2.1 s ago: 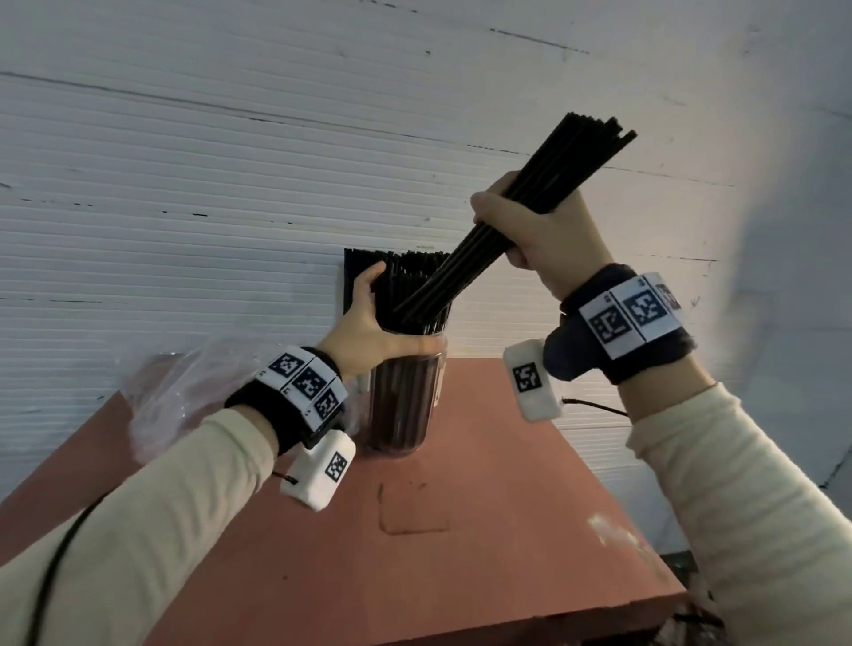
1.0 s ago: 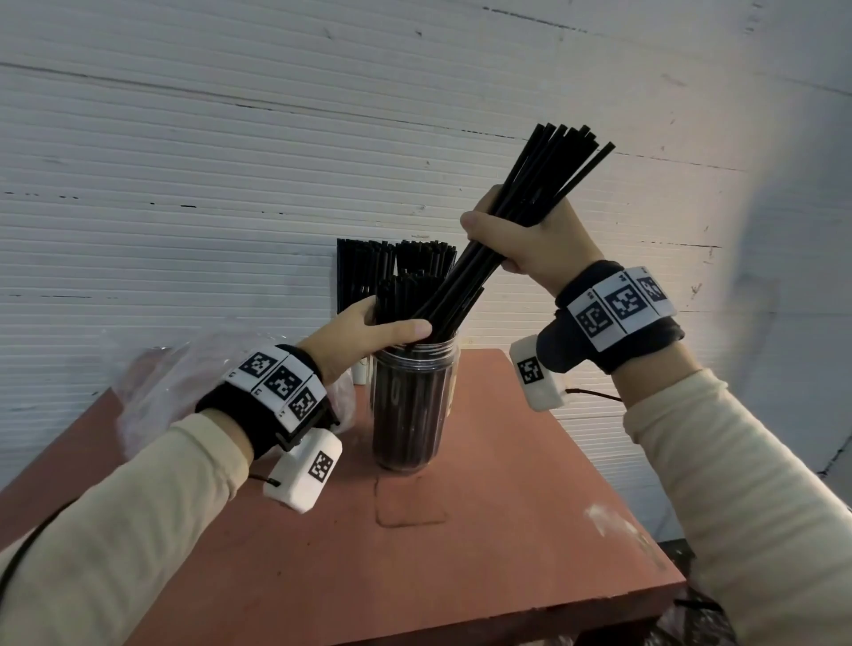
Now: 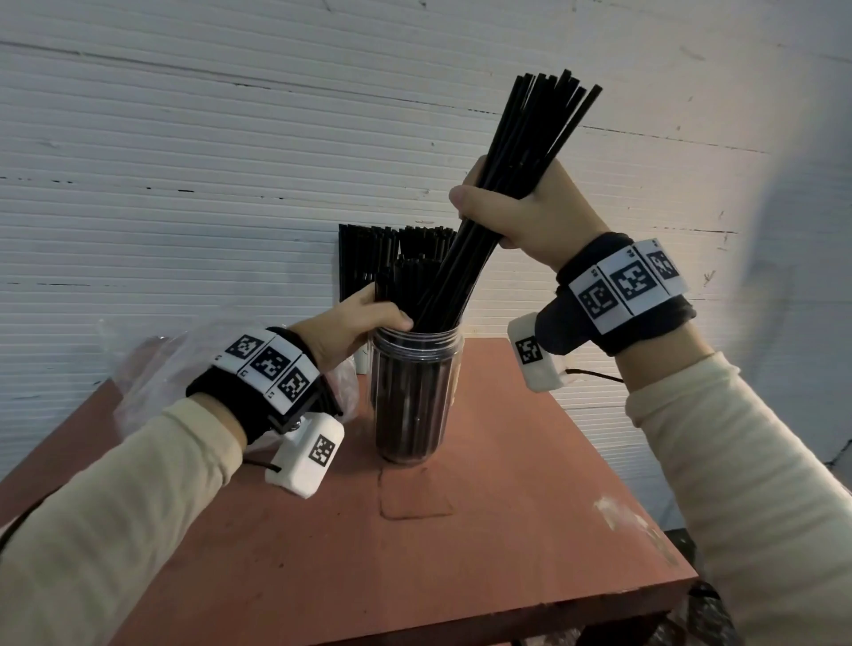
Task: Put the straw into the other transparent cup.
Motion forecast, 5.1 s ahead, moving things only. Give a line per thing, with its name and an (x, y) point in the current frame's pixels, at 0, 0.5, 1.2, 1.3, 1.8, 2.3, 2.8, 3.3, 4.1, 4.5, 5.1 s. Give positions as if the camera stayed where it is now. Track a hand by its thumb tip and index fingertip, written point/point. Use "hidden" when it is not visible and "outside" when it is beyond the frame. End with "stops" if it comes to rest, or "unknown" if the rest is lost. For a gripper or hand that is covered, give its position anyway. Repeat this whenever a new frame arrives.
bundle of black straws: (495, 205) (465, 245) (446, 266) (443, 275) (432, 310) hidden hidden hidden hidden hidden hidden
clear ribbed plastic jar: (415, 396) (414, 395) (412, 401) (412, 401) (411, 405) (428, 391) (427, 392) (390, 388) stops
bundle of black straws: hidden hidden hidden hidden hidden hidden hidden (293, 401) (272, 380) (266, 379) (253, 369)
clear plastic bag: (193, 373) (193, 373) (193, 373) (193, 373) (193, 373) (193, 373) (193, 373) (193, 373) (217, 398) (226, 390) (237, 382)
left hand: (414, 332)/(420, 310) (420, 351)/(406, 289) (434, 349)/(398, 299) (429, 349)/(395, 299) (435, 347)/(398, 301) (443, 334)/(401, 292) (451, 333)/(407, 290) (311, 302)/(328, 268) (224, 366)/(229, 330) (214, 353)/(228, 312) (230, 349)/(230, 303)
right hand: (456, 196)/(469, 214) (421, 243)/(441, 261) (425, 157)/(422, 126) (420, 168)/(414, 140) (421, 281)/(421, 254) (447, 255)/(438, 218) (441, 281)/(436, 249) (360, 291)/(347, 290) (273, 402)/(286, 382) (299, 413)/(277, 403) (285, 379)/(264, 381)

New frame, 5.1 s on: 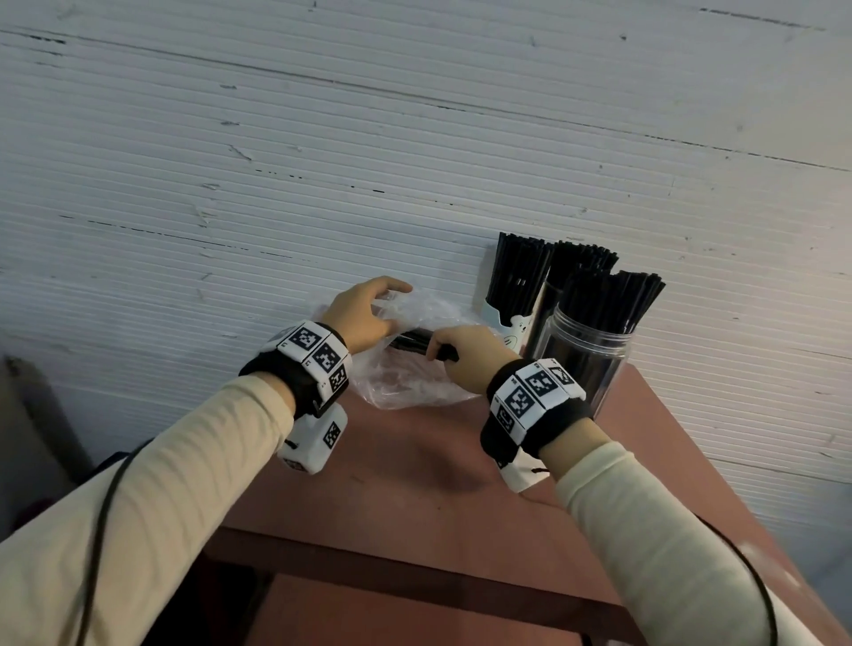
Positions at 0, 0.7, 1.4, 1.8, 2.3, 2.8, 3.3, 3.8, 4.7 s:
clear ribbed plastic jar: (582, 362) (582, 362) (582, 362) (582, 362) (582, 362) (582, 362) (589, 384) (609, 383) (599, 393)
bundle of black straws: (426, 345) (555, 355) (539, 395) (564, 386) (566, 381) (643, 344) (737, 224) (730, 228) (739, 245)
left hand: (406, 325)/(411, 288) (549, 381)/(552, 363) (572, 416)/(560, 439) (588, 403)/(542, 432) (585, 412)/(542, 437) (653, 422)/(637, 410) (615, 360)/(606, 300) (636, 331)/(619, 305) (627, 338)/(608, 305)
right hand: (446, 358)/(427, 357) (562, 370)/(534, 372) (534, 336)/(528, 304) (546, 318)/(562, 246) (552, 314)/(577, 261) (587, 330)/(605, 353) (678, 209)/(686, 238) (665, 223)/(676, 245) (668, 237)/(678, 258)

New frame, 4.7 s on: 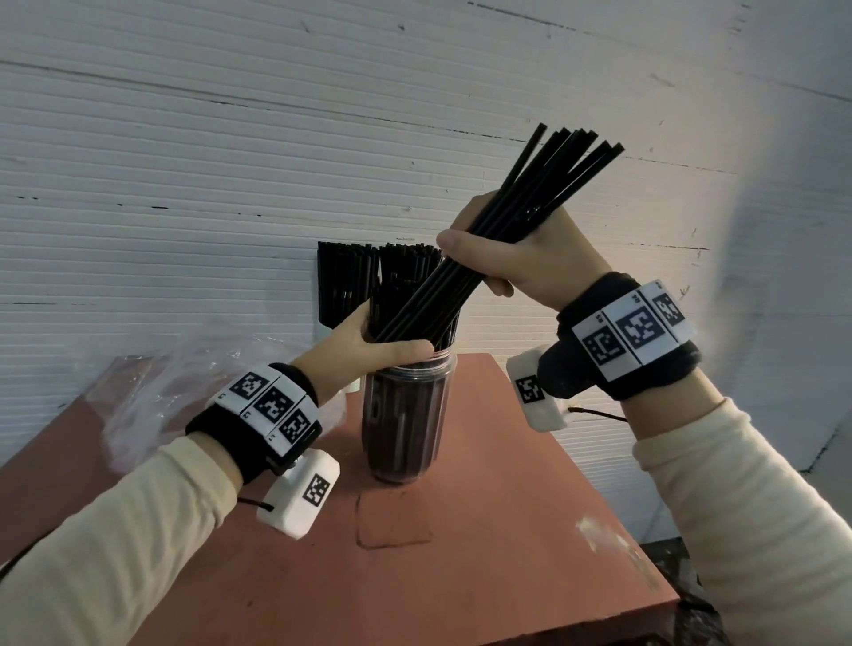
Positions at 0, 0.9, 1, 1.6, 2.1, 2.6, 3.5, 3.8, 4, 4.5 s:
clear ribbed plastic jar: (406, 418) (402, 424) (403, 420) (420, 391) (455, 368) (470, 355) (457, 373) stops
bundle of black straws: (490, 240) (469, 231) (471, 230) (545, 261) (552, 325) (516, 349) (468, 335) (478, 325) (491, 310) (455, 290)
pale blue cartoon cup with straws: (339, 357) (339, 357) (339, 357) (339, 357) (339, 357) (339, 357) (349, 362) (351, 375) (362, 399) (371, 450)
left hand: (432, 347)/(424, 310) (431, 349)/(424, 312) (429, 378)/(414, 314) (436, 373)/(408, 312) (462, 353)/(424, 301) (475, 342)/(435, 292) (372, 335)/(326, 303) (376, 346)/(335, 312) (404, 372)/(373, 337) (379, 427)/(385, 374)
right hand: (441, 235)/(455, 257) (418, 227)/(439, 246) (427, 224)/(447, 247) (513, 239)/(522, 266) (530, 306)/(539, 326) (496, 332)/(505, 349) (446, 318)/(461, 338) (453, 309)/(467, 329) (463, 292)/(476, 315) (419, 276)/(439, 301)

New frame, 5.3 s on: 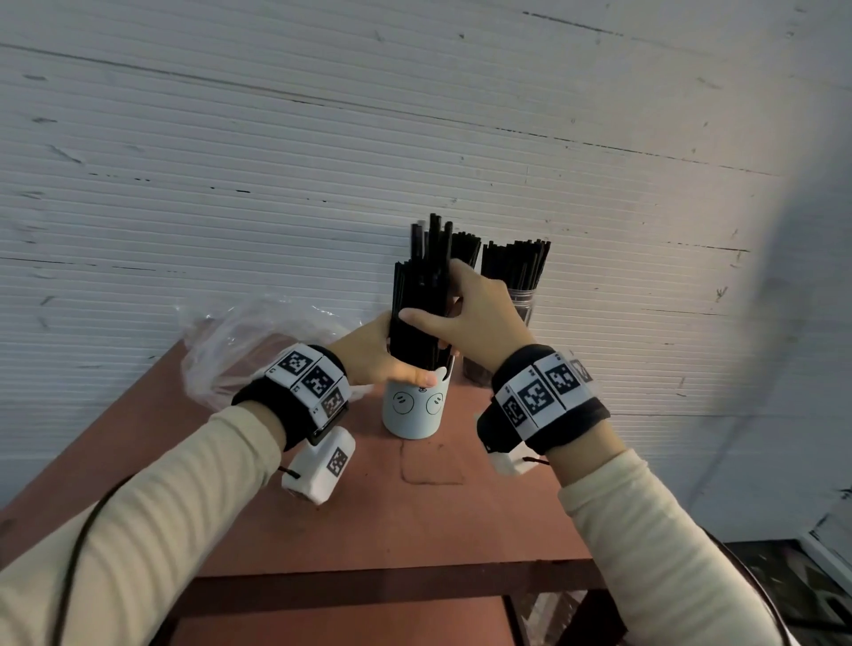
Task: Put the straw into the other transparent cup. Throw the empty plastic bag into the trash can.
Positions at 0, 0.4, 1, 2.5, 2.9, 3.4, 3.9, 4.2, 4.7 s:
clear ribbed plastic jar: (503, 326) (503, 326) (503, 326) (500, 310) (494, 307) stops
pale blue cartoon cup with straws: (415, 404) (414, 403) (414, 404) (404, 330) (402, 328) (373, 326) stops
clear plastic bag: (260, 349) (260, 349) (260, 349) (260, 349) (260, 349) (260, 349) (258, 369) (269, 319) (329, 280)
left hand: (433, 378)/(440, 335) (433, 380)/(424, 321) (436, 382)/(425, 324) (414, 310)/(366, 291) (412, 307)/(365, 290) (336, 288)/(340, 266) (237, 331)/(274, 324) (209, 262)/(232, 256) (299, 257)/(302, 233)
right hand: (404, 307)/(430, 291) (416, 251)/(440, 177) (426, 278)/(420, 230) (485, 295)/(523, 287) (491, 294)/(546, 289) (366, 322)/(360, 331) (313, 366)/(302, 353) (311, 335)/(314, 316) (331, 267)/(346, 215)

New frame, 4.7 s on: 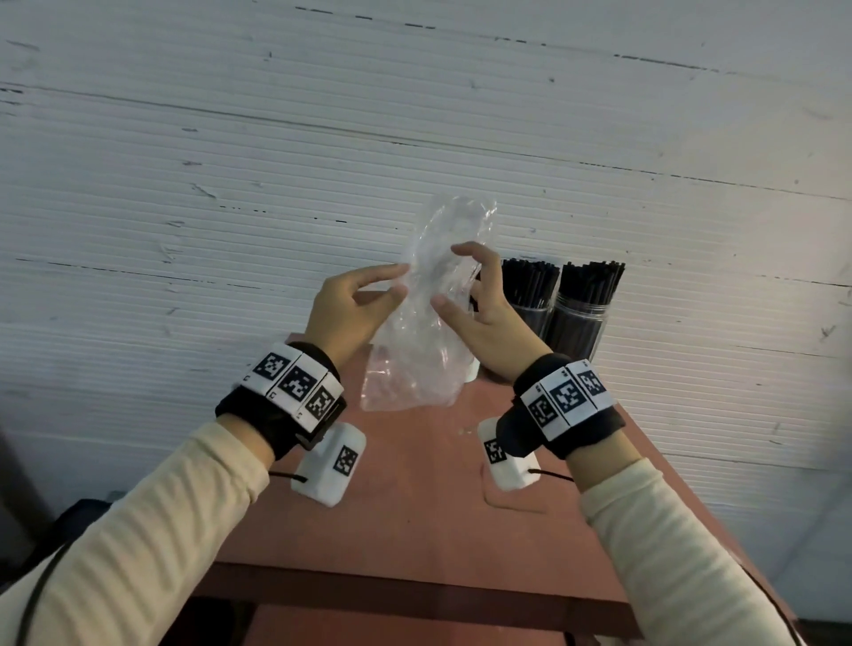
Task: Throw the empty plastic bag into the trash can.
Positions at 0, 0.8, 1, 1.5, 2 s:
clear plastic bag: (429, 306) (505, 323) (500, 325) (494, 331) (501, 345)
left hand: (407, 285)/(409, 264) (424, 335)/(413, 282) (436, 329)/(412, 265) (479, 340)/(485, 276) (488, 367)/(472, 264)
right hand: (436, 296)/(452, 250) (534, 338)/(539, 276) (531, 341)/(517, 283) (460, 320)/(480, 265) (481, 320)/(506, 252)

